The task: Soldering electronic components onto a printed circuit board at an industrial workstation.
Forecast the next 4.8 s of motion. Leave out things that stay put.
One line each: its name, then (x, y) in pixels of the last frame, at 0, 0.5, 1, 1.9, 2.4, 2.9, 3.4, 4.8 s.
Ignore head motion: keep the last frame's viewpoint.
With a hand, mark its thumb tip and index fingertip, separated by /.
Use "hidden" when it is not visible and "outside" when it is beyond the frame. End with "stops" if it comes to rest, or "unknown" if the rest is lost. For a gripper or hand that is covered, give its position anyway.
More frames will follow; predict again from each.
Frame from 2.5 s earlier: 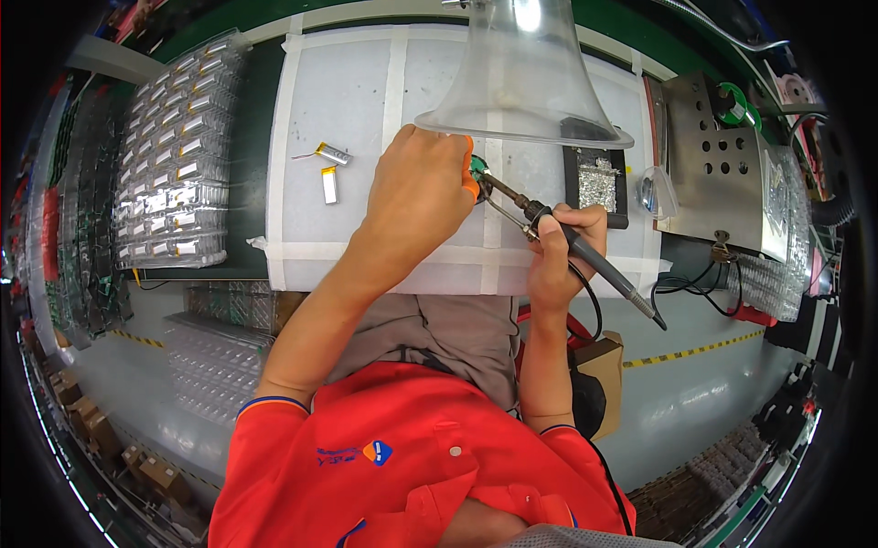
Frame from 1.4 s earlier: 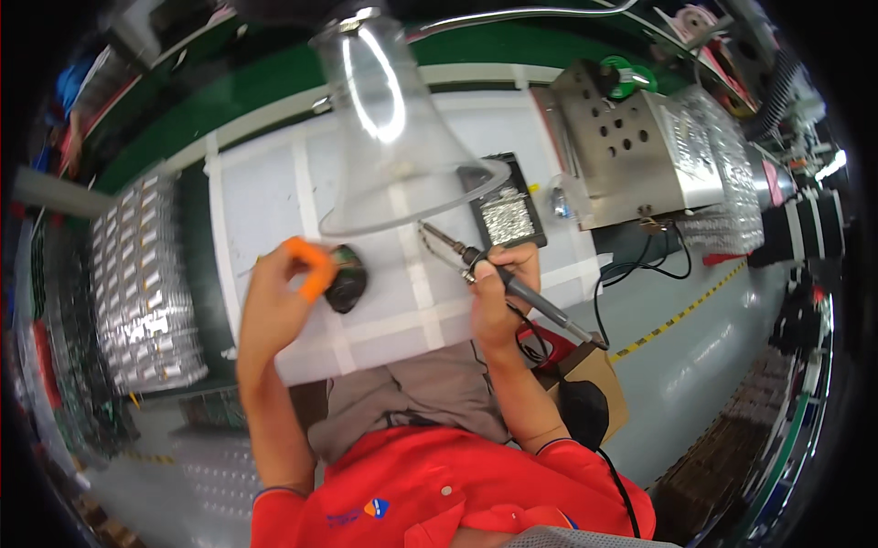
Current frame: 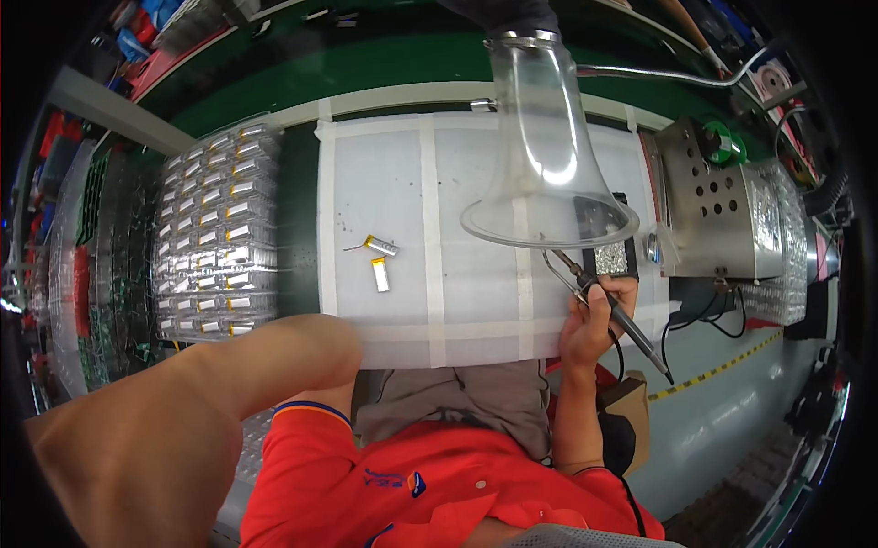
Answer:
gray soldering iron with solder feed tube: (608, 304) (608, 310) (607, 310) (601, 334) (610, 303) (609, 297) (600, 318) (541, 305)
black oval housing with green circuit board: hidden hidden hidden hidden (400, 56) (464, 272) (475, 277) (475, 277)
small silver battery with yellow tape: (381, 275) (381, 275) (381, 275) (381, 275) (381, 275) (374, 279) (367, 282) (459, 331)
right hand: (599, 286)/(607, 288) (595, 294)/(605, 292) (599, 299)/(612, 297) (589, 316)/(597, 317) (599, 281)/(606, 287) (605, 278)/(612, 281) (596, 301)/(604, 299) (502, 326)/(535, 281)

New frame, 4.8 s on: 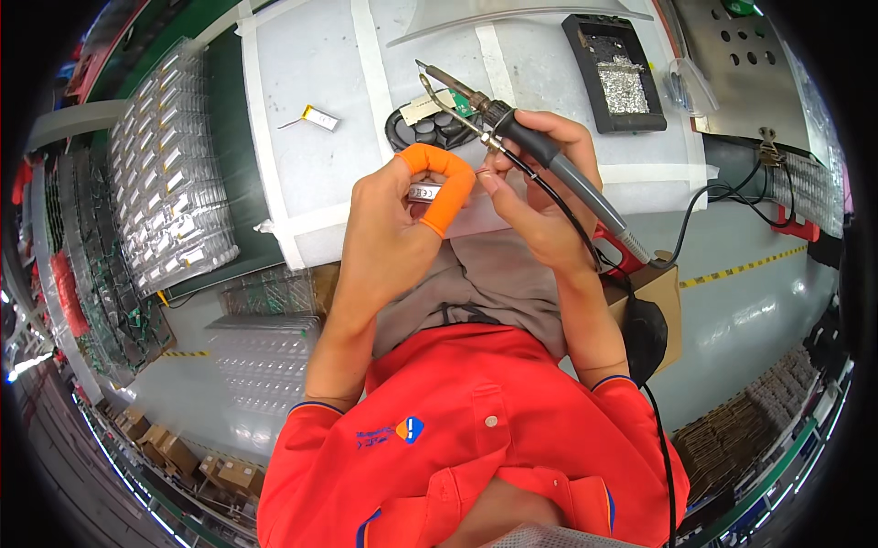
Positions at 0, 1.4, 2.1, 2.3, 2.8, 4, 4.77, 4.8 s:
gray soldering iron with solder feed tube: (535, 147) (558, 137) (575, 154) (581, 153) (582, 154) (606, 158) (595, 157) (599, 160)
black oval housing with green circuit board: (431, 123) (431, 123) (431, 123) (431, 123) (431, 123) (386, 134) hidden hidden
small silver battery with yellow tape: (427, 193) (430, 160) (412, 119) (412, 118) (416, 115) (331, 114) hidden hidden
left hand: (465, 184)/(463, 178) (456, 160)/(455, 146) (431, 110)/(428, 100) (430, 110)/(427, 101) (433, 114)/(430, 102) (357, 104)/(356, 102) (336, 141)/(315, 111) (333, 137)/(316, 107)
right hand: (486, 181)/(519, 114) (523, 160)/(546, 112) (555, 143)/(570, 137) (559, 144)/(573, 137) (561, 140)/(576, 140) (600, 144)/(613, 143) (576, 140)/(589, 135) (579, 140)/(592, 135)

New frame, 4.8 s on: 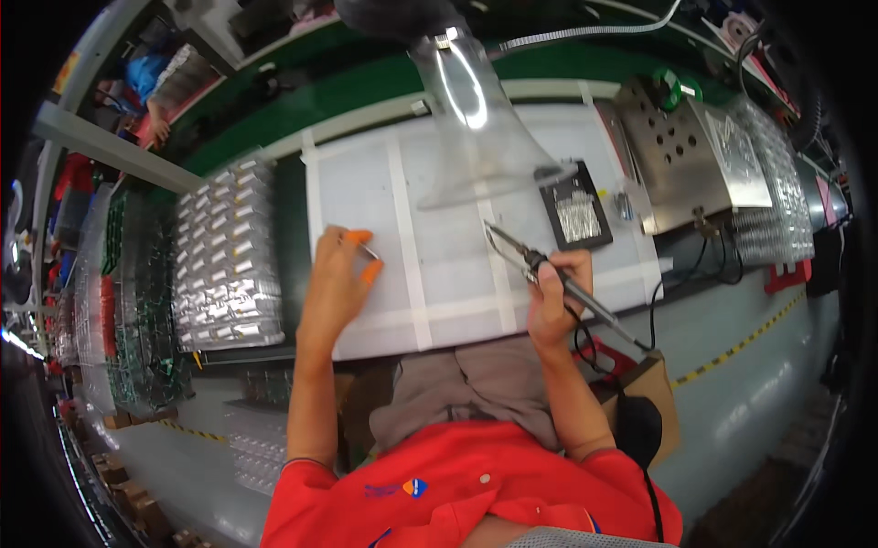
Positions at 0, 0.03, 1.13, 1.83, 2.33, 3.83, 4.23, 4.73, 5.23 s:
gray soldering iron with solder feed tube: (560, 278) (562, 280) (559, 275) (556, 297) (560, 292) (508, 260) (502, 267) (510, 255) (513, 268)
small silver battery with yellow tape: (368, 252) (368, 250) (341, 100) hidden hidden (445, 291) (445, 299) (366, 258) (396, 265)
left hand: (378, 266)/(366, 241) (376, 263)/(367, 239) (348, 100)/(347, 88) (402, 80)/(407, 79) (410, 58)/(409, 53) (465, 316)/(462, 310) (455, 298)/(448, 283) (377, 253)/(378, 244) (410, 257)/(409, 252)
right hand: (545, 268)/(555, 262) (547, 267)/(557, 262) (545, 266)/(558, 261) (538, 291)/(552, 281) (541, 282)/(555, 274) (478, 290)/(498, 242) (475, 301)/(498, 254) (491, 253)/(504, 242) (502, 262)/(516, 258)

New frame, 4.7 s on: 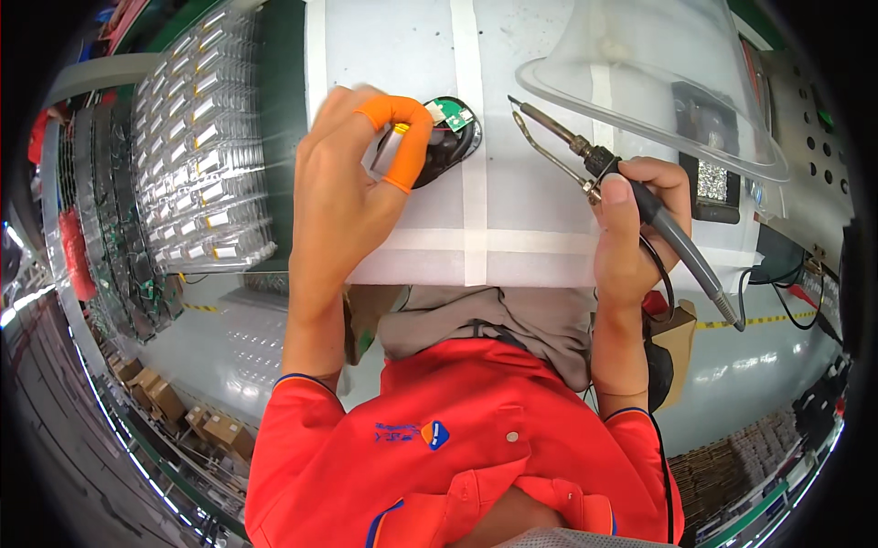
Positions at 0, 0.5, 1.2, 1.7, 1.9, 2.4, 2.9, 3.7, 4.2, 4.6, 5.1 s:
gray soldering iron with solder feed tube: (631, 196) (633, 221) (630, 205) (634, 207) (634, 208) (630, 200) (633, 209) (699, 250) (695, 230) stops
small silver battery with yellow tape: (390, 148) (440, 160) (441, 159) (443, 148) (444, 147) (449, 145) (453, 142) outside hidden hidden hidden
left hand: (408, 136)/(412, 122) (463, 148)/(464, 141) (464, 148)/(463, 139) (464, 141)/(464, 135) (473, 133)/(468, 129) (470, 130)/(470, 126) (467, 140)/(468, 132) outside outside outside outside
right hand: (604, 182)/(624, 170) (620, 205)/(640, 205) (609, 189)/(630, 189) (621, 195)/(640, 194) (624, 195)/(642, 194) (611, 186)/(633, 186) (621, 198)/(642, 197) (698, 227)/(706, 234) (682, 203)/(695, 208) (674, 196)/(688, 201) (675, 195)/(688, 200)

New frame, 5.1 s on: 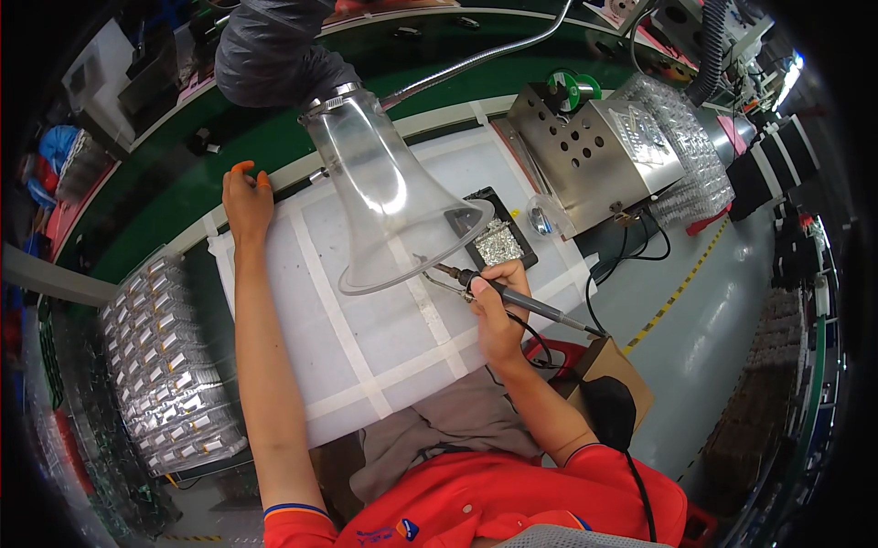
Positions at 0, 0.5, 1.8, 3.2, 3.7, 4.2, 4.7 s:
gray soldering iron with solder feed tube: (502, 292) (500, 290) (555, 239) (551, 237) (547, 234) stops
right hand: (477, 282)/(489, 277) (476, 280)/(489, 275) (525, 220)/(532, 223) (516, 220)/(523, 223) (514, 219)/(520, 221) (526, 216)/(532, 219) (521, 215)/(526, 217)

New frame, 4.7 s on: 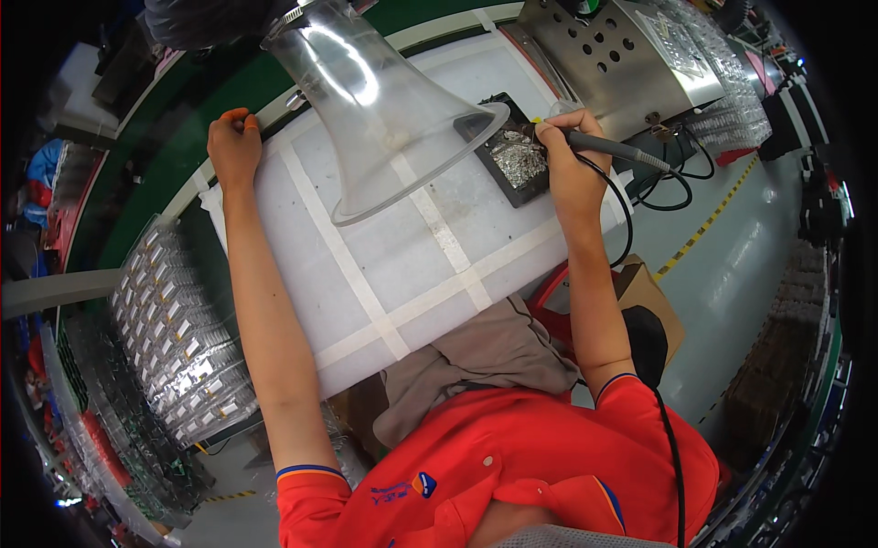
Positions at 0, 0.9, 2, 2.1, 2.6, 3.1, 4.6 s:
gray soldering iron with solder feed tube: (580, 140) (578, 143) (588, 148) (593, 150) (616, 167) (624, 197) (611, 208)
right hand: (543, 124)/(549, 126) (546, 125)/(554, 128) (559, 128)/(569, 130) (562, 129)/(572, 132) (610, 152)/(617, 157) (631, 184)/(631, 190) (631, 205)/(617, 198)

